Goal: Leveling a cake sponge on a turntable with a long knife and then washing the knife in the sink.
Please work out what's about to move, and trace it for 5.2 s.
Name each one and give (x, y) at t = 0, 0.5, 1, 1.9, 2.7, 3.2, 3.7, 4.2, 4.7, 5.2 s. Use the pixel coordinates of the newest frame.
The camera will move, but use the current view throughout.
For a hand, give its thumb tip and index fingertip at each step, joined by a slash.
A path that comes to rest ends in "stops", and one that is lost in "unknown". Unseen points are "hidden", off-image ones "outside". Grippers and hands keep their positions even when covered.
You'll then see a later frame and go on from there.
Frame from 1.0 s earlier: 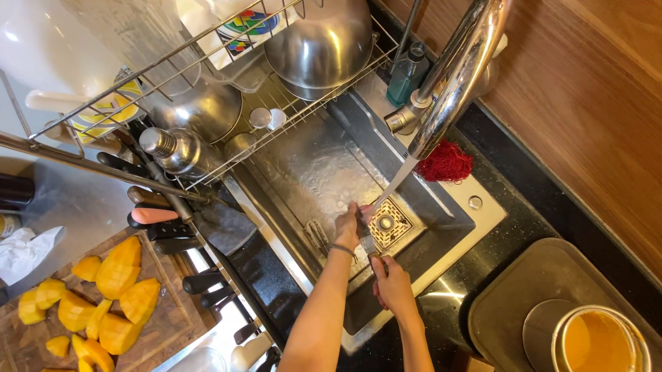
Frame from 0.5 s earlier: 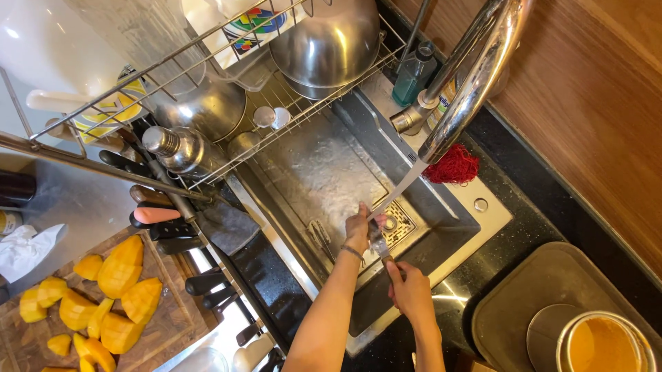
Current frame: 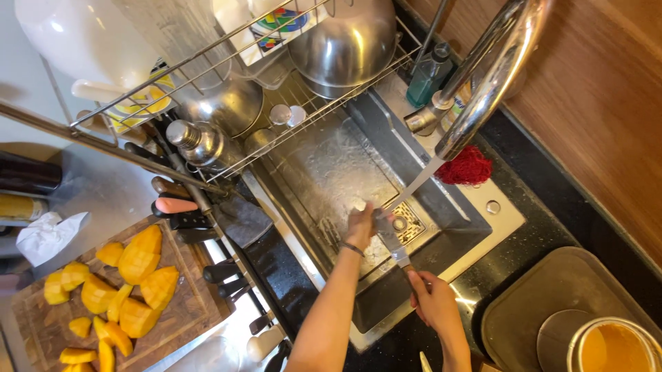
long knife with wooden handle: (398, 253) (371, 208) (370, 220) (390, 246) (373, 210) (389, 247) (329, 244) (233, 256) (227, 245) (202, 248)
left hand: (373, 200)/(382, 210) (369, 211)/(376, 213) (357, 202)/(370, 212) (376, 193)/(386, 199) (367, 198)/(372, 201) (372, 212)/(381, 220) (376, 216)/(388, 216) (351, 216)/(368, 215) (356, 194)/(362, 194) (364, 198)/(368, 200)
right hand: (411, 273)/(406, 279) (375, 208)/(379, 219) (375, 230)/(376, 222) (404, 275)/(402, 278) (380, 223)/(380, 218) (398, 282)/(400, 264) (346, 264)/(350, 255) (223, 256)/(231, 251) (200, 258)/(205, 241) (376, 199)/(372, 193)

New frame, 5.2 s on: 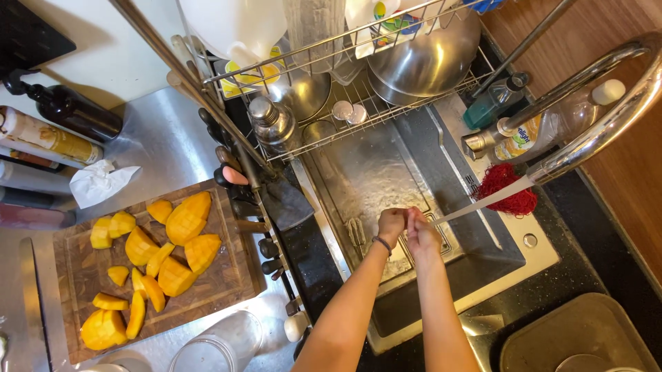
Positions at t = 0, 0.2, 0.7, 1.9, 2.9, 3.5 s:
left hand: (404, 211)/(407, 213) (403, 217)/(412, 223) (403, 230)/(404, 228) (423, 230)/(425, 222) outside outside
right hand: (416, 214)/(413, 208) (415, 219)/(407, 220) (414, 222)/(415, 219) (424, 241)/(430, 236) outside outside

